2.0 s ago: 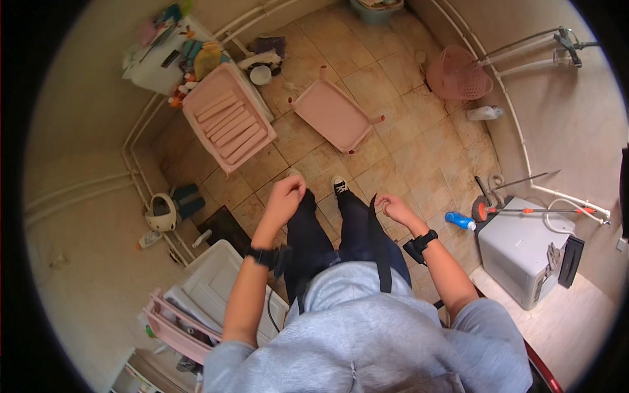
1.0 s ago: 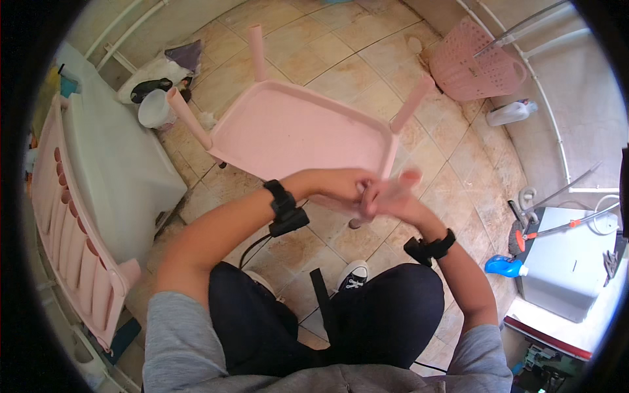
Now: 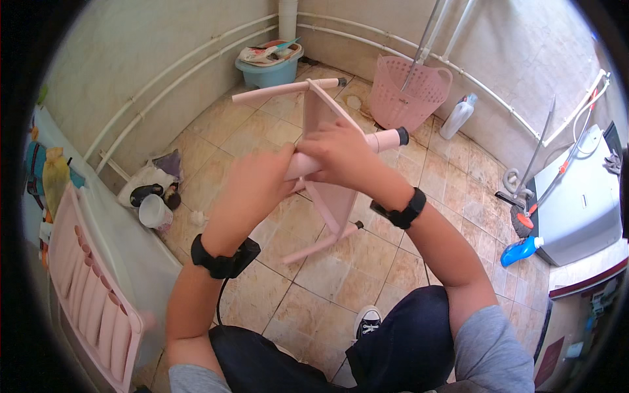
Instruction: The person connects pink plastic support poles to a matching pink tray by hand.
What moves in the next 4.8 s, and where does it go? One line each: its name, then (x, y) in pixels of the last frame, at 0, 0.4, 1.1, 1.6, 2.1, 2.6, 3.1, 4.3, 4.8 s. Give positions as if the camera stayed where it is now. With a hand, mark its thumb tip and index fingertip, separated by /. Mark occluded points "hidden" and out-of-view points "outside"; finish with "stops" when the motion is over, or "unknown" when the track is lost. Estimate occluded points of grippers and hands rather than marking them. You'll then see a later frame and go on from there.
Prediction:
pink plastic tray: (330, 187) (332, 150) (312, 143) (312, 154) (320, 183) (321, 187) (317, 189) (385, 161) (336, 201)
pink support pole: (300, 165) (310, 173) (286, 181) (288, 200) (299, 236) (297, 241) (295, 245) (286, 226) (308, 256)
pink support pole: (308, 252) (301, 237) (302, 234) hidden hidden hidden hidden hidden (312, 286)
short pink foot with black cap: (390, 139) hidden hidden hidden hidden hidden hidden (275, 124) (266, 198)
short pink foot with black cap: (351, 229) (343, 227) (323, 229) (325, 227) hidden hidden hidden hidden hidden
left hand: (295, 177)/(287, 161) (279, 180)/(279, 167) (320, 173)/(321, 169) (327, 193)/(324, 187) (312, 234)/(314, 227) (309, 237)/(310, 232) (310, 243)/(310, 238) (301, 193)/(295, 190) (310, 223)/(311, 227)
right hand: (318, 176)/(305, 151) (350, 175)/(347, 124) (347, 176)/(339, 151) (348, 191)/(340, 164) (354, 234)/(347, 203) (352, 241)/(347, 212) (356, 248)/(348, 219) (340, 143)/(326, 116) (310, 270)/(313, 244)

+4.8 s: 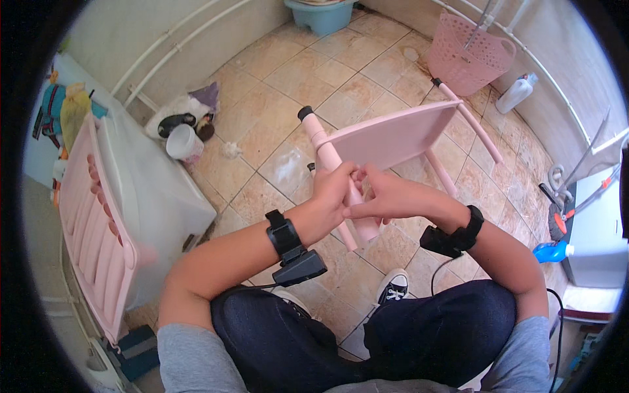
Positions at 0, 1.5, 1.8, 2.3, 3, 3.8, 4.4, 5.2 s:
pink plastic tray: (393, 138) (324, 128) (339, 111) (349, 152) (330, 82) (350, 104) (356, 117) (390, 157)
pink support pole: (352, 196) (380, 147) (399, 124) (416, 109) (402, 160) (431, 178) (429, 197) (464, 225)
pink support pole: (346, 236) (272, 68) (298, 54) (368, 25) (372, 60) (400, 59) (408, 64) (451, 83)
short pink foot with black cap: (312, 125) (330, 201) (307, 180) (259, 138) (247, 144) (254, 156) hidden hidden
short pink foot with black cap: hidden (258, 132) (270, 97) (292, 48) (295, 55) (315, 50) (327, 51) (373, 51)
left hand: (357, 162)/(358, 167) (299, 129)/(291, 132) (363, 160)/(349, 124) (335, 125)/(337, 104) (348, 164)/(359, 113) (348, 196)/(369, 147) (342, 214)/(367, 136) (240, 159)/(249, 143)
right hand: (352, 213)/(358, 185) (377, 117)/(368, 112) (418, 64)/(416, 91) (512, 84)/(491, 93) (406, 166)/(402, 144) (420, 177)/(422, 168) (416, 229)/(418, 215) (453, 235)/(456, 231)

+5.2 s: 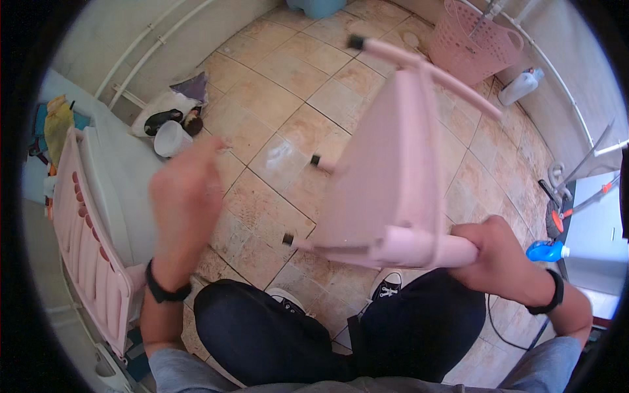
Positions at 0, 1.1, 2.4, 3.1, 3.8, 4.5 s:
pink plastic tray: (388, 172) (357, 144) (375, 143) (365, 124) (373, 112) (370, 124)
pink support pole: (462, 252) (422, 183) (424, 192) (406, 196) (411, 197) (421, 218)
pink support pole: (464, 91) (444, 57) (460, 68) (444, 65) (449, 78) (435, 72)
short pink foot with black cap: hidden hidden (92, 193) (86, 222) stops
short pink foot with black cap: (374, 47) (344, 29) (361, 31) (332, 36) hidden hidden
right hand: (450, 261)/(454, 258) (419, 207)/(427, 191) (420, 213)/(430, 200) (403, 218)/(404, 203) (408, 212)/(407, 202) (418, 222)/(418, 207)

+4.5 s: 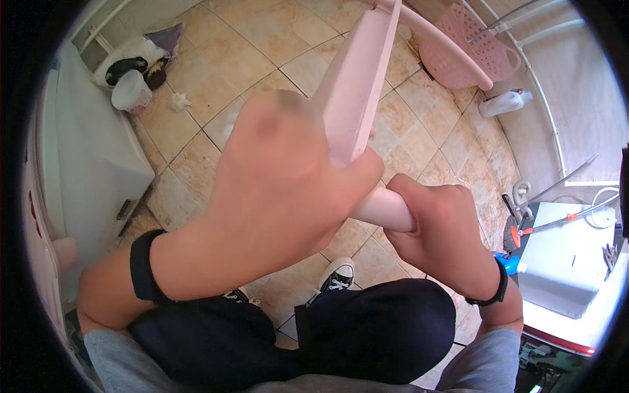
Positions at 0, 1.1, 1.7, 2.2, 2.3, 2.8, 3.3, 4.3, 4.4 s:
pink plastic tray: (356, 88) (304, 102) (304, 40) (257, 86) (240, 99) (311, 117) (224, 125) (215, 37) (210, 37)
pink support pole: (393, 211) (464, 170) (538, 88) hidden hidden hidden hidden hidden hidden
pink support pole: (450, 47) hidden outside hidden hidden hidden hidden outside outside
left hand: (323, 192)/(345, 164) (276, 141)/(288, 96) (323, 134)/(326, 110) (287, 139)/(306, 82) (286, 153)/(301, 86) (367, 132)/(364, 118) (267, 171)/(264, 99) (171, 162)/(165, 99) (174, 166)/(168, 103)
right hand: (392, 216)/(397, 198) (456, 197)/(459, 169) (511, 105)/(474, 50) unknown

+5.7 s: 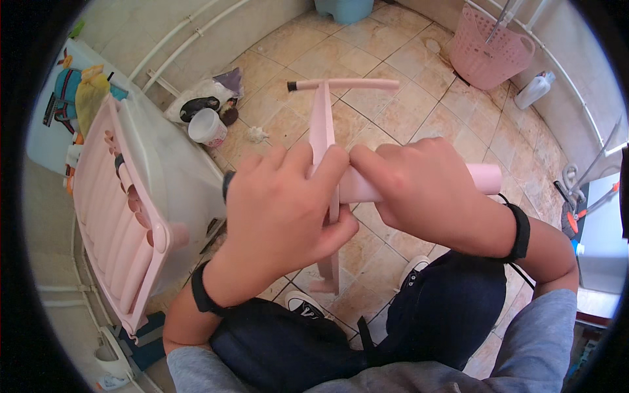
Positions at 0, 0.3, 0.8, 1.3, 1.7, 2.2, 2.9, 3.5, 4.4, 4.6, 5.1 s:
pink plastic tray: (323, 138) (335, 144) (333, 138) (333, 155) (344, 163) (398, 142) (404, 129) (400, 130) (399, 134) (398, 134) (406, 128)
pink support pole: (418, 183) (396, 211) (359, 211) (361, 219) (375, 222) (428, 195) (423, 191) (421, 191) (418, 190) (420, 190) (412, 195)
short pink foot with black cap: (234, 187) hidden hidden hidden hidden hidden (138, 223) (144, 210) (144, 200) (144, 201) (138, 196)
left hand: (329, 205)/(334, 156) (341, 225)/(346, 171) (336, 222)/(341, 190) (331, 226)/(342, 197) (332, 224)/(349, 196) (317, 214)/(324, 193) (121, 214)/(114, 195) (139, 228)/(127, 220) (148, 227)/(143, 203) (135, 228)/(129, 207) (144, 234)/(135, 210)
right hand: (380, 187)/(369, 163) (397, 221)/(382, 208) (362, 231)/(366, 223) (360, 231)/(362, 223) (376, 235)/(374, 227) (422, 211)/(428, 204) (417, 208)/(424, 202) (416, 206)/(423, 202) (414, 206)/(420, 199) (416, 206)/(421, 198) (413, 212)/(417, 204)

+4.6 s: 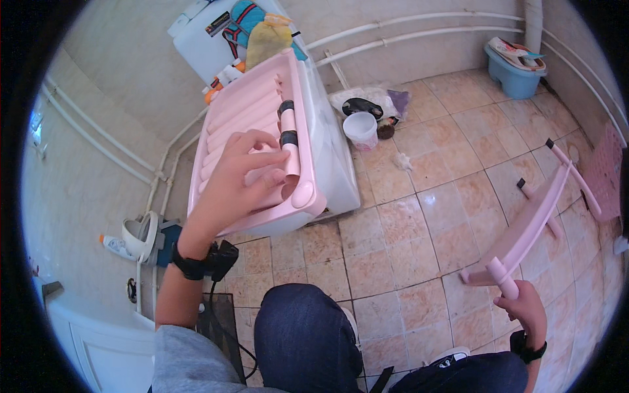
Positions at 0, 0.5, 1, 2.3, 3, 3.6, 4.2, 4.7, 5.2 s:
pink plastic tray: (521, 228) (529, 226) (515, 212) (461, 231) (462, 242) (445, 249) (408, 157) (415, 169) (433, 211)
pink support pole: (509, 288) (501, 289) (481, 295) (446, 289) (454, 300) (448, 341) (535, 250) (265, 69) (253, 94)
left hand: (275, 170)/(281, 150) (283, 180)/(288, 156) (460, 294)/(494, 275) (422, 282)/(454, 253) (420, 291)/(455, 264) (389, 319)/(431, 278) (414, 245)/(415, 215) (459, 247)/(462, 242) (480, 258)/(478, 261)
right hand: (498, 300)/(505, 296) (493, 303)/(499, 298) (473, 304)/(479, 293) (437, 299)/(440, 298) (447, 309)/(445, 302) (461, 365)/(464, 360) (528, 286)/(541, 266) (294, 68)/(290, 53) (268, 83)/(263, 81)

